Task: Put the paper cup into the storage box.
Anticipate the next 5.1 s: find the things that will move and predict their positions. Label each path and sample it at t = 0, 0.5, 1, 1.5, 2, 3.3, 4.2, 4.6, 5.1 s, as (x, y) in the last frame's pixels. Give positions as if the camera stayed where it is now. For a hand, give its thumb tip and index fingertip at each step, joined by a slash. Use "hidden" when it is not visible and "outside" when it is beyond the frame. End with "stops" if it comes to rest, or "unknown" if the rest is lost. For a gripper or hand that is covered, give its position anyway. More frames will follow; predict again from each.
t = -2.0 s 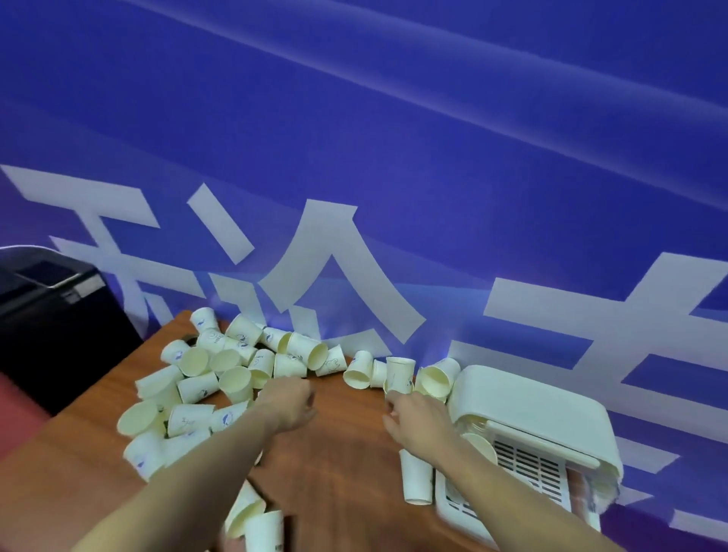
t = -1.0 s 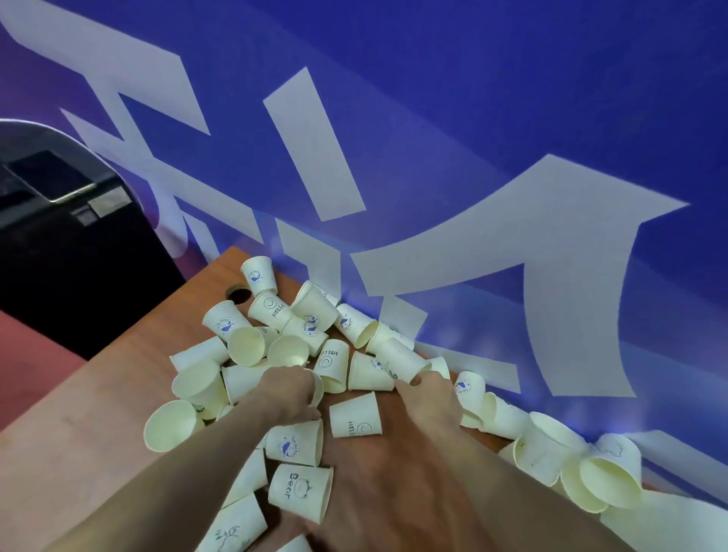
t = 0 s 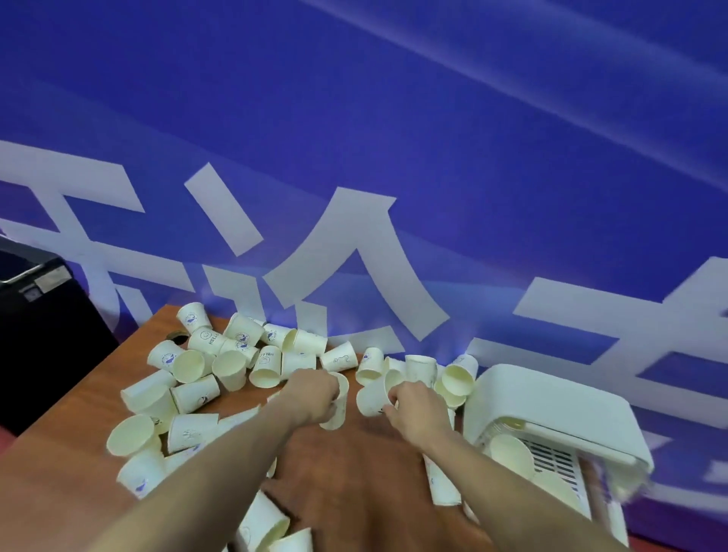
white paper cup: (336, 404) (452, 452) (587, 485) (584, 489) (573, 508) hidden hidden hidden hidden
white paper cup: (377, 394) (485, 446) (630, 508) (643, 524) (624, 489) hidden hidden hidden hidden
left hand: (334, 400)/(327, 397) (444, 449)/(430, 447) (584, 494)/(559, 490) (579, 499)/(554, 492) (572, 506)/(549, 483) (485, 450)/(474, 430) (251, 408)/(244, 398) (225, 371)/(226, 368) (231, 369)/(231, 371)
right hand: (387, 402)/(393, 408) (496, 460)/(502, 464) (642, 519)/(654, 539) (661, 532)/outside (638, 500)/(655, 522) (507, 455)/(518, 458) (311, 400)/(327, 406) (298, 370)/(305, 373) (293, 387)/(303, 388)

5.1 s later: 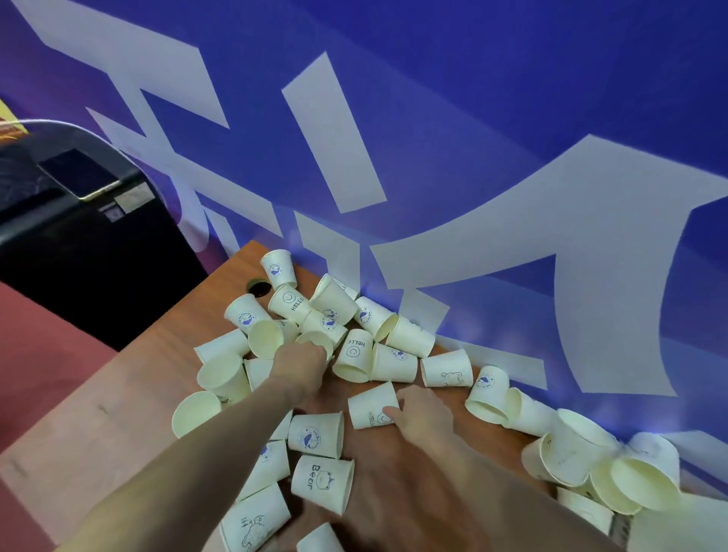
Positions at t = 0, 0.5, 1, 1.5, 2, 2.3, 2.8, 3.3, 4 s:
white paper cup: (315, 345) (340, 344) (413, 405) (579, 528) outside outside outside outside hidden
white HELLO paper cup: (373, 406) (404, 405) (487, 464) outside outside outside outside outside outside
left hand: (313, 359)/(312, 358) (334, 368)/(329, 362) (417, 423)/(403, 412) outside outside outside outside outside outside
right hand: (384, 404)/(395, 403) (414, 418)/(422, 418) (502, 488)/(509, 482) outside outside outside outside outside outside

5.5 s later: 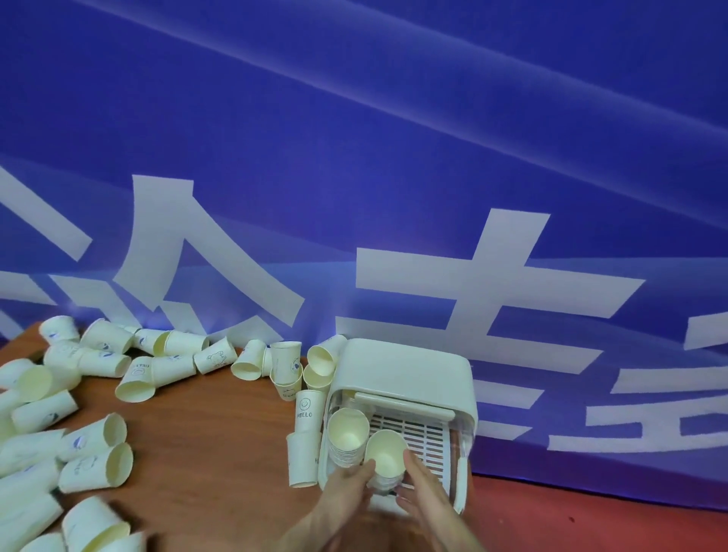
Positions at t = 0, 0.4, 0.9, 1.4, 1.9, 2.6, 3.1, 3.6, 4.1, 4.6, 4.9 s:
stack of white paper cups: (386, 459) (402, 430) (397, 425) (393, 419) stops
white paper cup: (286, 361) (286, 361) (286, 361) (286, 361) (286, 361) (286, 361) (287, 362) (289, 352) (271, 382) (278, 461) (317, 491)
white paper cup with drawing: (325, 354) (325, 354) (325, 354) (325, 354) (325, 354) (325, 354) (319, 356) (315, 353) (299, 366) (317, 430) (367, 459)
left hand: (375, 467)/(380, 477) (405, 448)/(403, 439) (403, 432)/(402, 419) (407, 476)/(399, 466) (315, 453)/(307, 471) (254, 355)/(252, 351) (275, 346)/(275, 341) (279, 341)/(275, 344) (264, 377)/(260, 375) (277, 458)/(270, 454) (323, 485)/(308, 486)
right hand: (401, 454)/(399, 455) (420, 429)/(411, 426) (406, 421)/(397, 412) (419, 430)/(414, 435) (338, 490)/(339, 504) (307, 353)/(315, 348) (321, 348)/(327, 338) (327, 337)/(331, 337) (313, 355)/(321, 361) (332, 424)/(345, 437) (388, 450)/(405, 466)

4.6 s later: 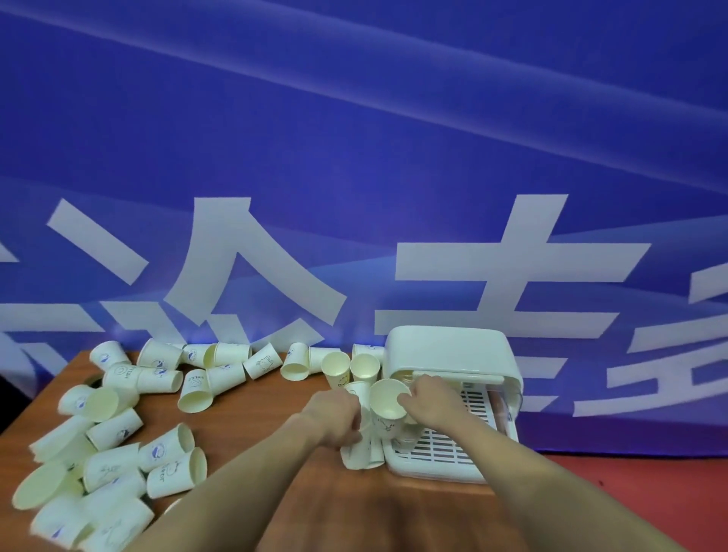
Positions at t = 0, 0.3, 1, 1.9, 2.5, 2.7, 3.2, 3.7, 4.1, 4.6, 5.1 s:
white paper cup: (357, 438) (400, 457) (458, 420) (458, 441) hidden hidden hidden hidden hidden hidden hidden
white paper cup with drawing: (389, 405) (438, 423) (500, 416) (467, 405) (449, 432) (448, 433) (443, 441) hidden hidden hidden hidden
left hand: (359, 433)/(350, 432) (406, 449)/(392, 453) (459, 432)/(446, 436) (443, 449)/(433, 451) (379, 482)/(365, 483) (365, 473)/(350, 474) (323, 386)/(316, 390) (304, 382)/(298, 383) (316, 366)/(319, 369) (328, 369)/(327, 372) (316, 362)/(315, 366)
right hand: (403, 398)/(419, 406) (457, 413)/(478, 422) (523, 421)/(541, 433) (486, 409)/(501, 423) (462, 429)/(470, 451) (458, 422)/(468, 443) (383, 370)/(393, 382) (346, 365)/(354, 372) (350, 367)/(349, 367) (357, 368)/(357, 367) (354, 360)/(355, 364)

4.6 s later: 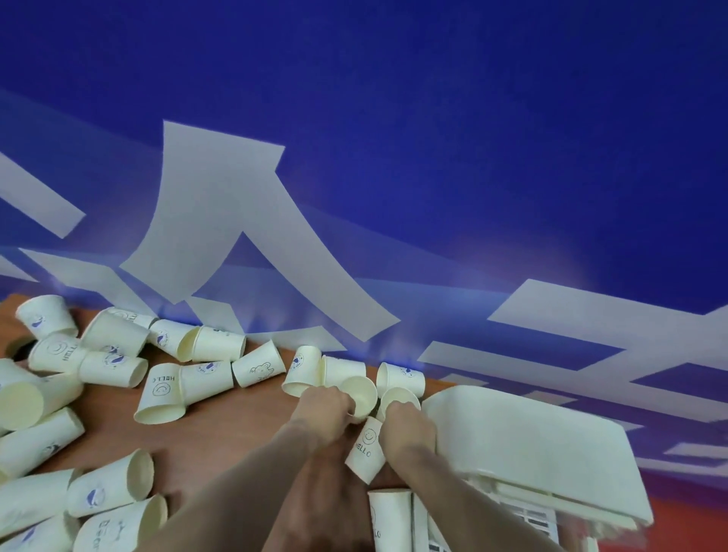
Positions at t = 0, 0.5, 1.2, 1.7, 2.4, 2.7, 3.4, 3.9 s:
white paper cup: (358, 398) (352, 409) (397, 496) outside (511, 536) (499, 537) (498, 537) hidden
white paper cup: (398, 403) (393, 415) (445, 519) outside outside outside outside (542, 551)
left hand: (351, 408)/(347, 405) (345, 426)/(341, 424) outside/(401, 540) outside outside outside outside outside
right hand: (393, 418)/(390, 410) (405, 439)/(403, 439) outside outside outside outside outside outside

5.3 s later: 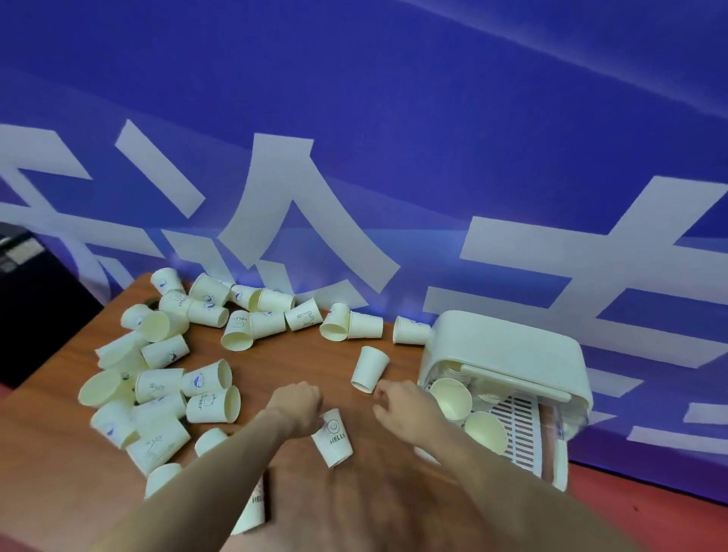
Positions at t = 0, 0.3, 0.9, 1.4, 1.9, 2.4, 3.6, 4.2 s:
white HELLO paper cup: (332, 438) (332, 438) (339, 418) (337, 412) (340, 390) (411, 411) (494, 434) (498, 445)
white HELLO paper cup: (369, 369) (369, 369) (368, 371) (367, 369) (377, 365) (446, 405) (584, 502) (567, 471)
left hand: (325, 415)/(317, 406) (323, 421)/(314, 413) (327, 407)/(329, 410) (327, 408)/(324, 409) (339, 386)/(337, 382) (413, 411)/(401, 413) (492, 445)/(480, 441) (504, 444)/(483, 432)
right hand: (377, 404)/(377, 399) (370, 377)/(373, 374) (365, 359)/(377, 349) (368, 363)/(372, 360) (381, 363)/(386, 364) (461, 419)/(469, 427) (602, 520)/(605, 524) (583, 489)/(586, 495)

